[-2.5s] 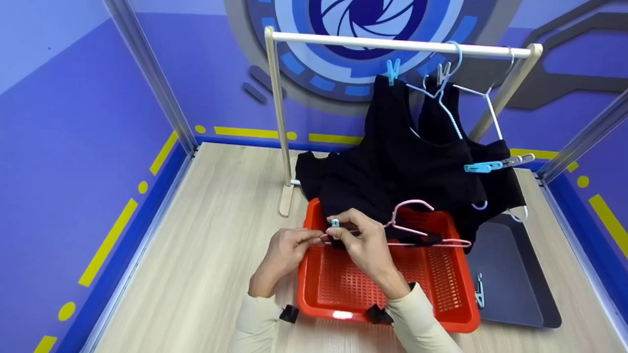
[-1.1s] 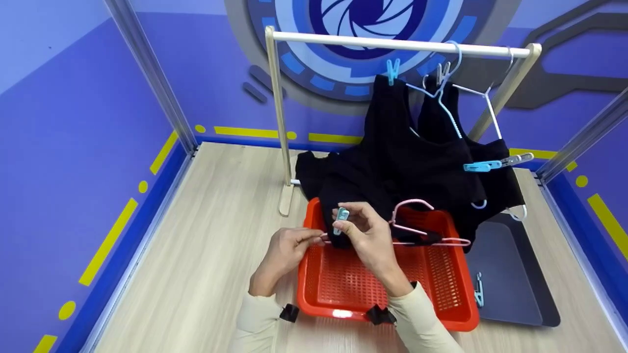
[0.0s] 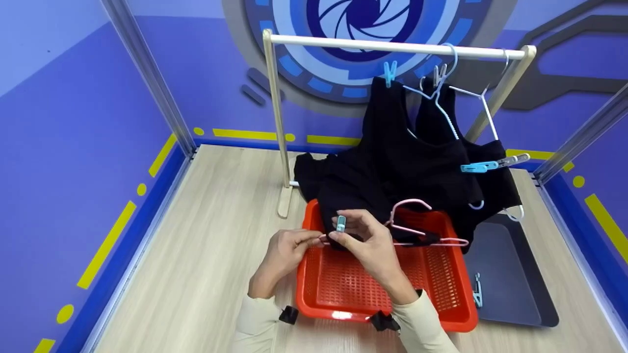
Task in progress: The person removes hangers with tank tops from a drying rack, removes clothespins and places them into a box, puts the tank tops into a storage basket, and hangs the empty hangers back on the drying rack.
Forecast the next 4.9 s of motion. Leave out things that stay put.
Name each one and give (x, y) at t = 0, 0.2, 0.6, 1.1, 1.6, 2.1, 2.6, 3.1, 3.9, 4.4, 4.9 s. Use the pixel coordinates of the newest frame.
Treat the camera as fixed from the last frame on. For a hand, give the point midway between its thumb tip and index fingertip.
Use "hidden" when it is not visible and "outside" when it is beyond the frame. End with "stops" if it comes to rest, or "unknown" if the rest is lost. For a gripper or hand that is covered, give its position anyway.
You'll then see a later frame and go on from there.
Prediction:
light blue clothespin: (341, 225) (343, 225) (352, 226) (363, 228) (376, 234) (392, 236) (415, 235) (432, 237) (459, 237) (474, 240) (489, 246)
right hand: (339, 229) (341, 229) (350, 229) (361, 233) (374, 238) (389, 239) (411, 238) (429, 239) (455, 239) (470, 240) (486, 245)

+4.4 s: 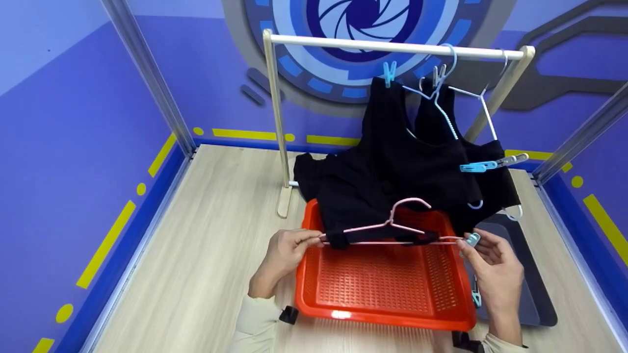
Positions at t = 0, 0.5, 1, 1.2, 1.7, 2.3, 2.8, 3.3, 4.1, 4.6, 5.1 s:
light blue clothespin: (473, 239) (488, 245) (498, 253) (501, 256) (504, 264) (505, 272) (504, 280) (501, 286) (498, 290) (495, 292) (497, 300)
right hand: (469, 240) (485, 244) (497, 251) (500, 254) (505, 262) (507, 273) (507, 282) (505, 289) (503, 293) (503, 294) (506, 288)

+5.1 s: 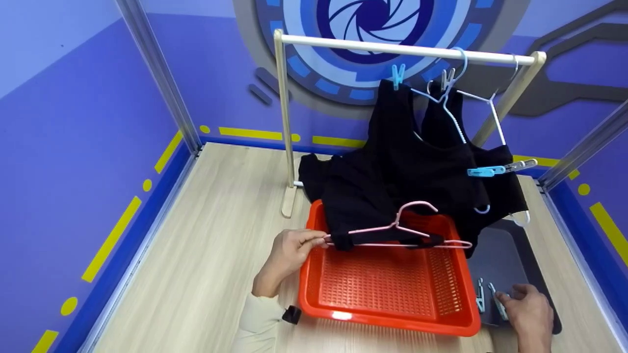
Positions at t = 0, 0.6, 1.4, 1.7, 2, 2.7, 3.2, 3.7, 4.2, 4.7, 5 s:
pink hanger: (396, 231) (396, 231) (396, 232) (396, 231) (396, 231) (396, 233) (394, 232) (386, 226) (381, 230) (379, 237) (392, 235)
left hand: (330, 240) (330, 240) (330, 241) (330, 241) (330, 241) (330, 241) (327, 229) (334, 230) (342, 232) (339, 232) (330, 229)
right hand: (510, 294) (505, 266) (463, 243) (446, 238) (430, 235) (418, 238) (415, 238) (413, 238) (409, 241) (408, 245) (418, 243)

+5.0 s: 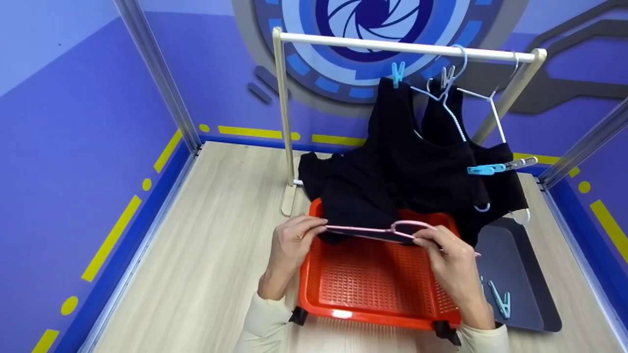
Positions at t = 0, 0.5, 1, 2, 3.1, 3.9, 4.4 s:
pink hanger: (391, 233) (407, 231) (421, 228) (420, 226) (397, 237) (388, 236) (383, 232)
left hand: (330, 227) (318, 222) (305, 217) (321, 232) (323, 231) (318, 232) (314, 229)
right hand: (417, 241) (433, 238) (445, 235) (442, 239) (419, 246) (424, 242) (430, 248)

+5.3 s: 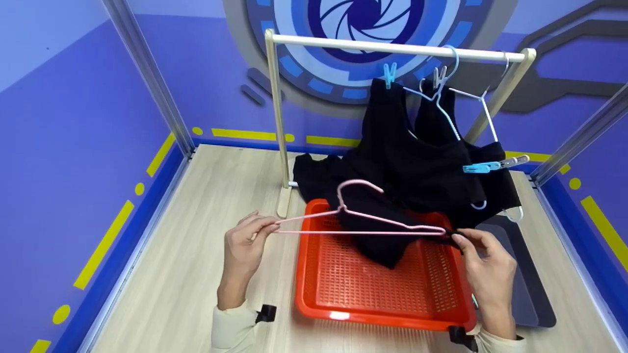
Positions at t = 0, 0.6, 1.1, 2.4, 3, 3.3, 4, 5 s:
pink hanger: (345, 219) (333, 192) (324, 180) (317, 182) stops
black tank top: (363, 211) (366, 213) (362, 212) (357, 208) (355, 207) (353, 207) (359, 197) (343, 221)
left hand: (284, 226) (278, 228) (287, 233) (296, 242) (301, 245) stops
right hand: (460, 237) (449, 244) (430, 253) (387, 229) (363, 201) (362, 207) (381, 185) (354, 249)

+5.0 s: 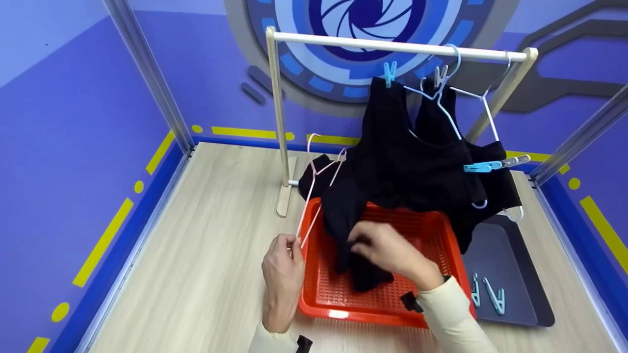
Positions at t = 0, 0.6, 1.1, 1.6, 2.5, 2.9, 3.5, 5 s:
black tank top: (343, 220) (338, 227) (337, 228) (340, 224) (345, 247) (343, 253) (343, 253) (345, 270)
right hand: (354, 247) (343, 224) (341, 200) (352, 189) (337, 250) (342, 203) (349, 196) (416, 242)

